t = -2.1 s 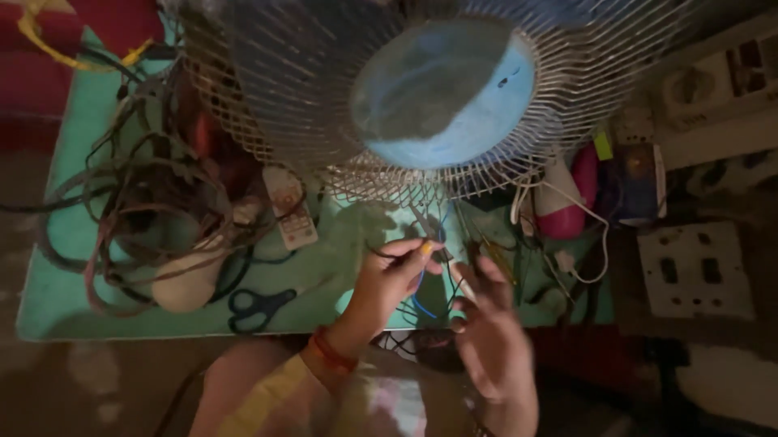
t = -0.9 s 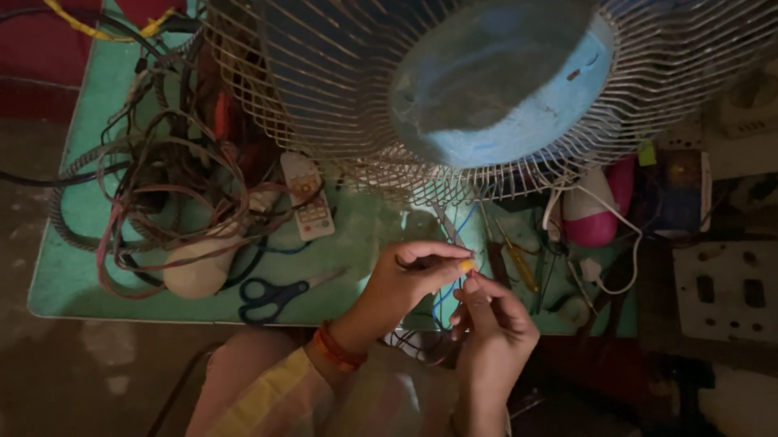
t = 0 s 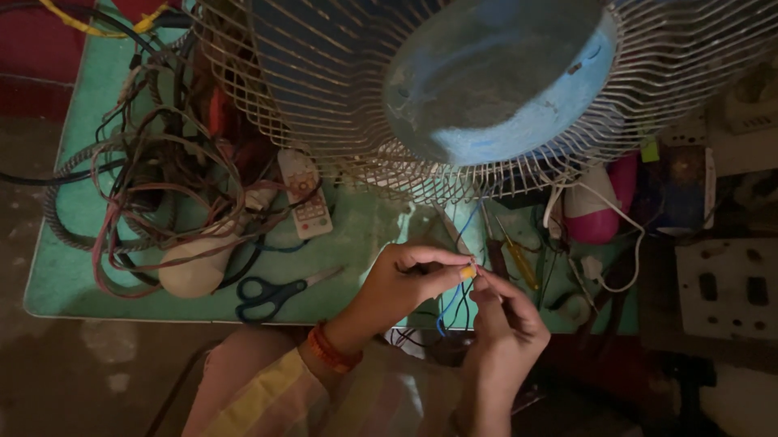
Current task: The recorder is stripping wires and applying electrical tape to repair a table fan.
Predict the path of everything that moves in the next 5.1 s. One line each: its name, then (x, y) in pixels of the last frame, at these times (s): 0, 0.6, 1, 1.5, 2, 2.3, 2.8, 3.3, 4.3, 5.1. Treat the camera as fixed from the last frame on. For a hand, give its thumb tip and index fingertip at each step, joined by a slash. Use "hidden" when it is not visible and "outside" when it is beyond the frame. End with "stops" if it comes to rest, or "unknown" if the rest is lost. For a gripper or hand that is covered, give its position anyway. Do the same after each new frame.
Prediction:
bunch of thin blue, black, red and green fan wires: (458, 296) (455, 295) (453, 301) (454, 304) (451, 306) (452, 314) (449, 319) stops
left hand: (459, 275)/(470, 262) (454, 271)/(464, 263) (455, 284)/(465, 277) (451, 278)/(460, 280) (443, 274)/(448, 283) (450, 285)/(457, 293) (450, 291)/(455, 300) (446, 293)/(456, 294) (454, 289)/(455, 293) (445, 296)/(455, 296)
right hand: (487, 287)/(488, 274) (476, 285)/(481, 271) (469, 282)/(470, 265) (470, 279)/(475, 269) (467, 288)/(464, 273) (476, 286)/(469, 278) (462, 295)/(460, 286) (462, 292)/(460, 283) (463, 287)/(462, 277) (465, 295)/(465, 290)

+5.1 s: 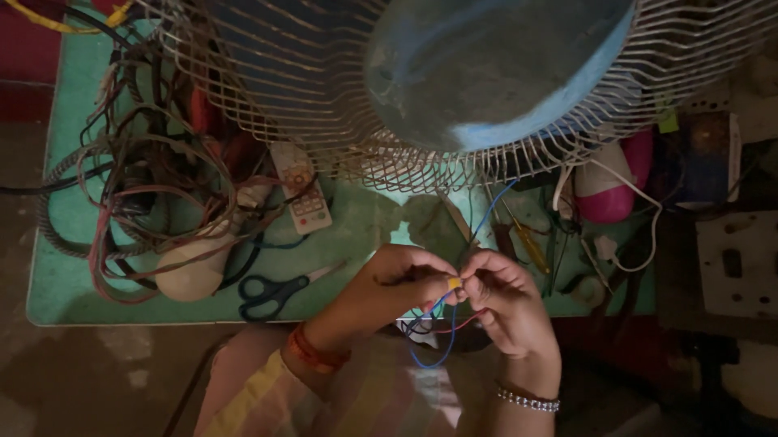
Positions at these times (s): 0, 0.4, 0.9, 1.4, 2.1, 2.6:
left hand: (445, 285)/(456, 284) (443, 280)/(452, 283) (441, 278)/(438, 290) (437, 293)/(441, 292) (438, 295)/(439, 294) (433, 287)/(431, 285)
right hand: (469, 280)/(469, 275) (470, 283)/(469, 260) (461, 278)/(462, 274) (471, 292)/(466, 286) (455, 292)/(452, 289) (586, 338)/(635, 329)

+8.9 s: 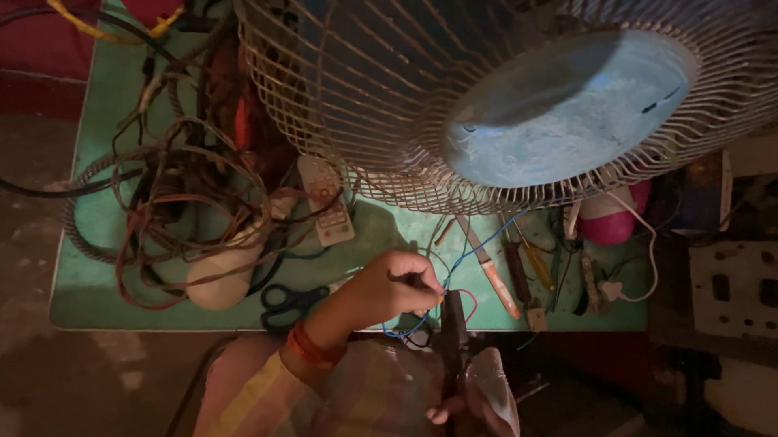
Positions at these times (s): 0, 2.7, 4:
pliers with dark red handles: (455, 336) (546, 360) (630, 298)
left hand: (439, 299)/(434, 299) (431, 276)/(438, 275) (436, 298)/(439, 283)
right hand: (475, 384)/(474, 367) (532, 434)/(555, 415) (424, 317)/(441, 283)

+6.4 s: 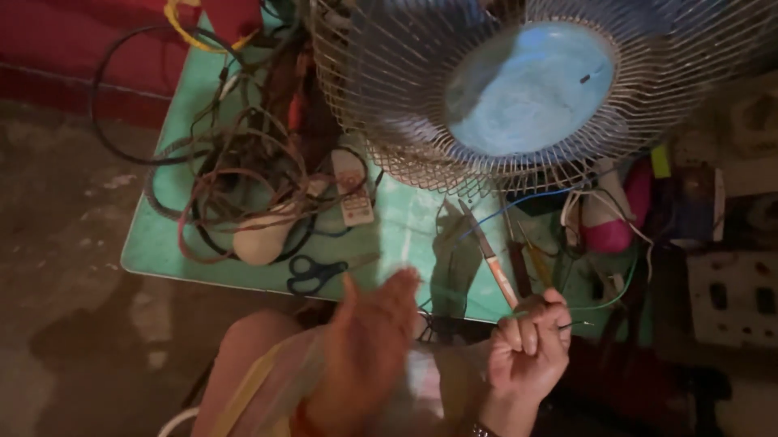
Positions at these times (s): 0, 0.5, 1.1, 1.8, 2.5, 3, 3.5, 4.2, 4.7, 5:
bunch of thin blue, black, red and green fan wires: (517, 308) (507, 289) (482, 293) (467, 276) (470, 290) (464, 289) (462, 289) (461, 286) stops
left hand: (339, 256)/(367, 259) (486, 284)/(502, 251) (441, 241)/(453, 224) (450, 274)/(452, 281) (451, 287)/(468, 280) (448, 282)/(457, 278) (450, 291)/(455, 284) (449, 285)/(453, 278) (449, 278)/(451, 275) (443, 276)/(452, 272)
right hand: (549, 312)/(547, 296) (505, 297)/(498, 295) (522, 311)/(498, 271) (510, 298)/(532, 284) (480, 303)/(483, 291) (471, 305)/(480, 288) (465, 303)/(467, 290) (458, 302)/(470, 291) (466, 293)/(464, 286) (459, 295)/(456, 287)

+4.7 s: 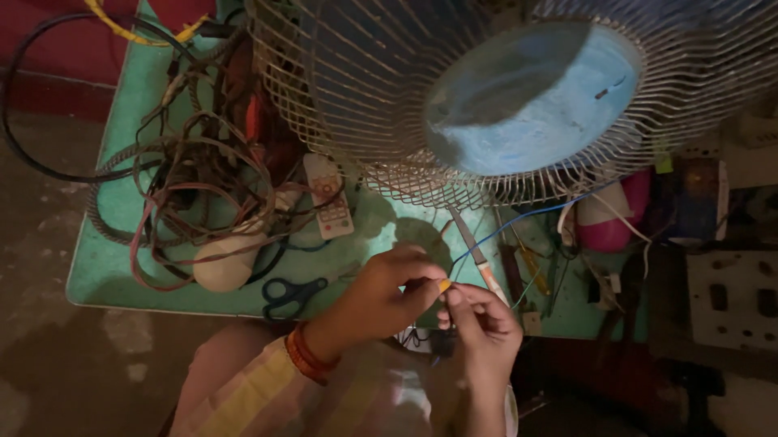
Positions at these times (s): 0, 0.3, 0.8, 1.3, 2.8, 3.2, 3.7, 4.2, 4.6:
bunch of thin blue, black, red and green fan wires: (450, 289) (447, 290) (444, 287) (444, 289) (427, 269) (423, 261) (432, 274) stops
left hand: (438, 287)/(440, 284) (432, 286)/(441, 281) (431, 290)/(424, 285) (429, 286)/(435, 284) (389, 231)/(391, 225) (401, 247)/(407, 244) (392, 265)/(418, 254) (400, 262)/(420, 250) (401, 266)/(415, 250)
right hand: (458, 295)/(456, 286) (452, 297)/(448, 288) (436, 284)/(448, 280) (448, 293)/(450, 285) (394, 260)/(401, 246) (432, 270)/(431, 259) (435, 281)/(447, 268) (427, 285)/(436, 274) (428, 282)/(439, 274)

